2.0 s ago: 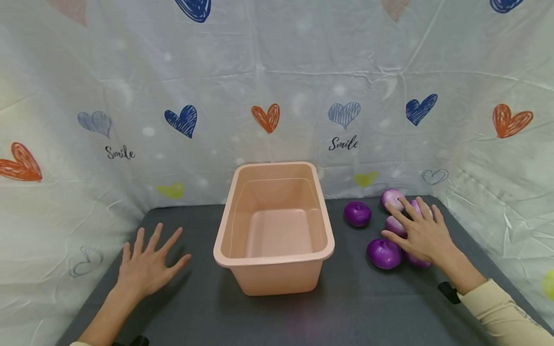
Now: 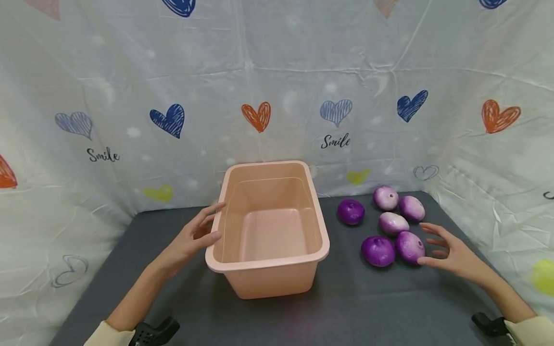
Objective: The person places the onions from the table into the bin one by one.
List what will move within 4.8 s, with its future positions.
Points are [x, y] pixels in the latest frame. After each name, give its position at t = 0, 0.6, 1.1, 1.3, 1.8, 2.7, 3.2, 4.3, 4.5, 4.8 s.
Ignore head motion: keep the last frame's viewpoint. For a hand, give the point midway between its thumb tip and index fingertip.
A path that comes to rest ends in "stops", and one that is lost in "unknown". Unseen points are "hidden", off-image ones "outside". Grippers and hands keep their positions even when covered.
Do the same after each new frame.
purple and white onion: [410, 248] [410, 246] [412, 238] [414, 228] [385, 207] [331, 184] [305, 181] [272, 236] stops
right hand: [398, 239] [385, 243] [391, 235] [393, 225] [368, 206] [319, 183] [296, 181] [311, 187] [320, 190] [333, 194]

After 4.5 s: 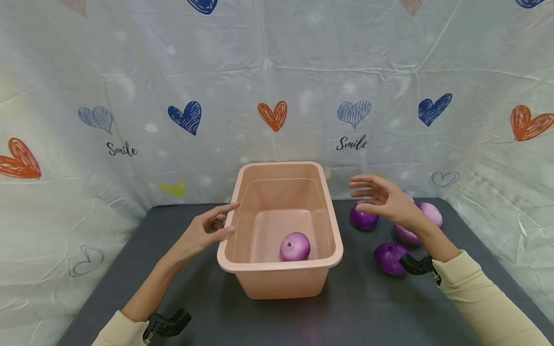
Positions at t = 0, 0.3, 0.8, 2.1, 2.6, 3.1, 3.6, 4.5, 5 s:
pale lilac onion: [408, 232] [408, 232] [408, 232] [410, 231] [409, 231] [409, 232] [415, 223] [402, 202] [387, 197]
right hand: [335, 193] [348, 198] [374, 207] [396, 223] [388, 225] [388, 226] [397, 217] [384, 199] [370, 194]

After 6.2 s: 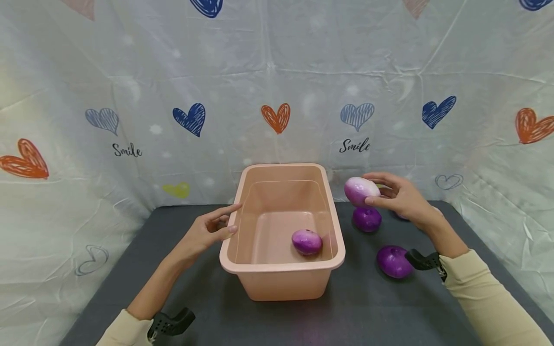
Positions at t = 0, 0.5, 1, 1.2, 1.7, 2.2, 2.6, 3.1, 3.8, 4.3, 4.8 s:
pale lilac onion: [362, 191] [349, 187] [333, 183] [325, 184] [306, 186] [265, 261] stops
right hand: [345, 188] [333, 184] [319, 181] [310, 182] [292, 185] [294, 184] [315, 187] [342, 198] [371, 220] [378, 237] [374, 249]

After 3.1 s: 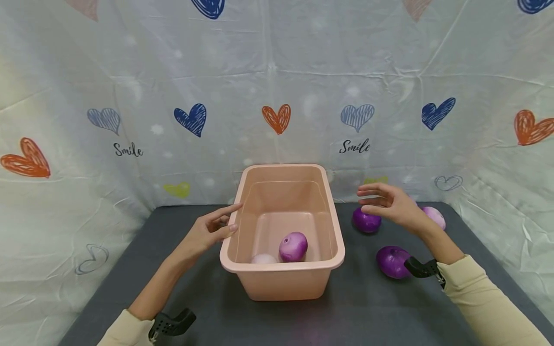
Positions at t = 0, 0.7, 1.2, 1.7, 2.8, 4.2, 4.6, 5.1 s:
large dark purple onion: [394, 261] [394, 261] [394, 261] [394, 261] [399, 256] [395, 226] [386, 219] [374, 211]
right hand: [342, 198] [370, 220] [378, 238] [373, 249] [377, 248] [372, 220] [366, 214] [356, 206]

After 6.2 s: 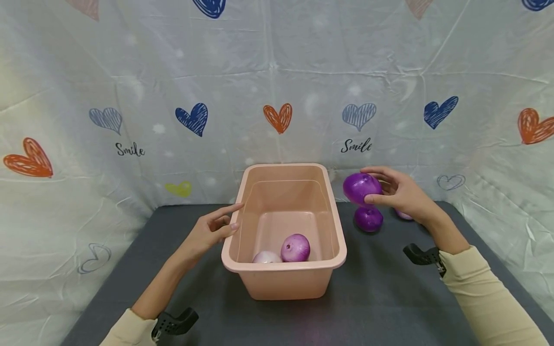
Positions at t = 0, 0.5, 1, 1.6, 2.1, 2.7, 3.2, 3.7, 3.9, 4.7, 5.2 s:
large dark purple onion: [362, 188] [348, 185] [330, 183] [314, 260] stops
right hand: [344, 184] [332, 181] [313, 179] [308, 180] [331, 183] [355, 194] [363, 206] [354, 211] [350, 212] [349, 214] [358, 214]

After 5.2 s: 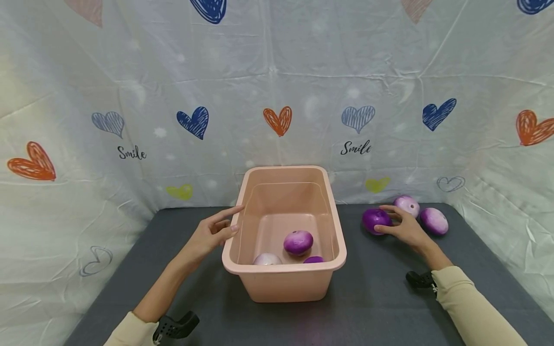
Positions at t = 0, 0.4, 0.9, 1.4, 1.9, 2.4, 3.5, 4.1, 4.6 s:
small dark purple onion: [377, 221] [382, 222] [386, 219] [387, 217] [381, 212] [374, 204] [353, 186] [339, 183] [326, 185]
right hand: [358, 215] [365, 215] [369, 214] [370, 212] [365, 207] [358, 200] [337, 181] [325, 178] [313, 180]

